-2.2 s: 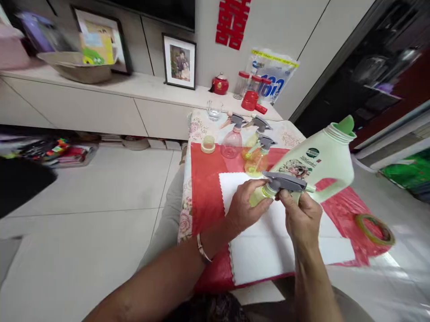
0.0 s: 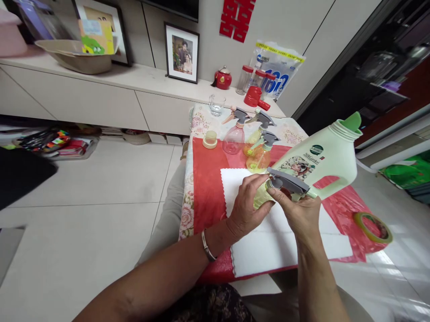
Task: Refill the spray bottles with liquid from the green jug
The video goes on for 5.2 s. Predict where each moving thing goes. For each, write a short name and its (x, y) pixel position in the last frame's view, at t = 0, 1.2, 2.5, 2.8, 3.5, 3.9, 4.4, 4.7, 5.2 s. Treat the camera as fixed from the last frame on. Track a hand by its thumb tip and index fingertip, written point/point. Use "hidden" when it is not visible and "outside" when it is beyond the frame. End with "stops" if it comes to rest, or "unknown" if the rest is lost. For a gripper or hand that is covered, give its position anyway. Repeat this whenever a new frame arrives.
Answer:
grey and green spray head: (288, 183) (285, 182) (274, 177) (274, 176) (279, 174) (279, 173) (280, 173) (282, 175) (283, 177)
right hand: (270, 189)/(277, 178) (272, 193)/(272, 180) stops

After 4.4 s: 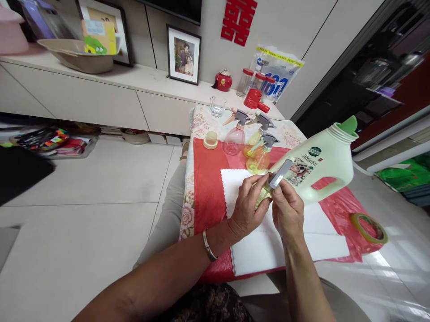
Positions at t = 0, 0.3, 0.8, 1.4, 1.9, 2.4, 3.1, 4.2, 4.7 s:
right hand: (273, 188)/(271, 179) (269, 188)/(273, 182) (268, 188)/(269, 182) (271, 188)/(272, 183) (270, 191)/(271, 190) (267, 190)/(272, 180) stops

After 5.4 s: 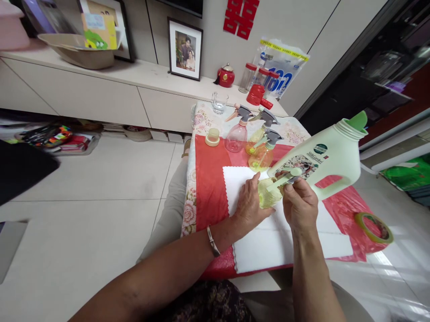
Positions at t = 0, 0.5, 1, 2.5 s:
yellow-green spray bottle: (269, 193) (275, 192) (279, 193) (282, 197)
grey and green spray head: (291, 175) (311, 174) (326, 173) (316, 170)
left hand: (270, 209)/(261, 173) (282, 214)/(260, 173) (268, 182)/(278, 184) (274, 182)/(289, 184)
right hand: (286, 184)/(285, 176) (300, 179)/(302, 171) (307, 179)/(312, 170) (269, 201)/(293, 179)

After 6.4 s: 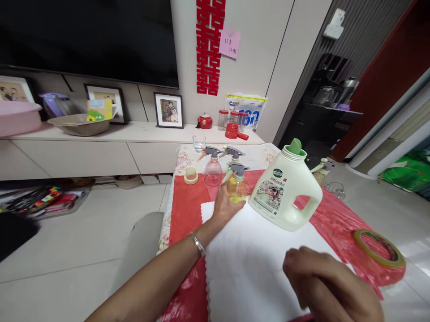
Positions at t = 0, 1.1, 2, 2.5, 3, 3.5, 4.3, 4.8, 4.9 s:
yellow-green spray bottle: (236, 189) (245, 230) (252, 246) (254, 248) (258, 255) (257, 253) (214, 205) (221, 209) (228, 214)
grey and green spray head: (237, 170) (250, 203) (263, 214) (268, 213) (278, 215) (353, 235) (236, 216) (227, 213) (227, 213)
left hand: (244, 202)/(231, 183) (254, 249)/(241, 214) (264, 277)/(254, 227) (263, 279)/(255, 228) (265, 290)/(258, 235) (262, 292)/(257, 231) (229, 213)/(205, 196) (235, 220)/(212, 197) (241, 228)/(220, 200)

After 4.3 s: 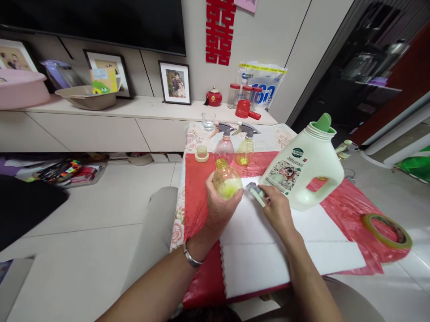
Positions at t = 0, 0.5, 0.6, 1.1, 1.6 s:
yellow-green spray bottle: (227, 182) (234, 185) (241, 190) (263, 214) (257, 206)
left hand: (243, 189)/(218, 172) (249, 196)/(226, 174) (254, 204)/(234, 177) (268, 244)/(262, 198) (264, 230)/(254, 191)
right hand: (260, 195)/(257, 186) (272, 193)/(269, 183) (298, 191)/(300, 180) (321, 191)/(329, 180) (314, 189)/(321, 182)

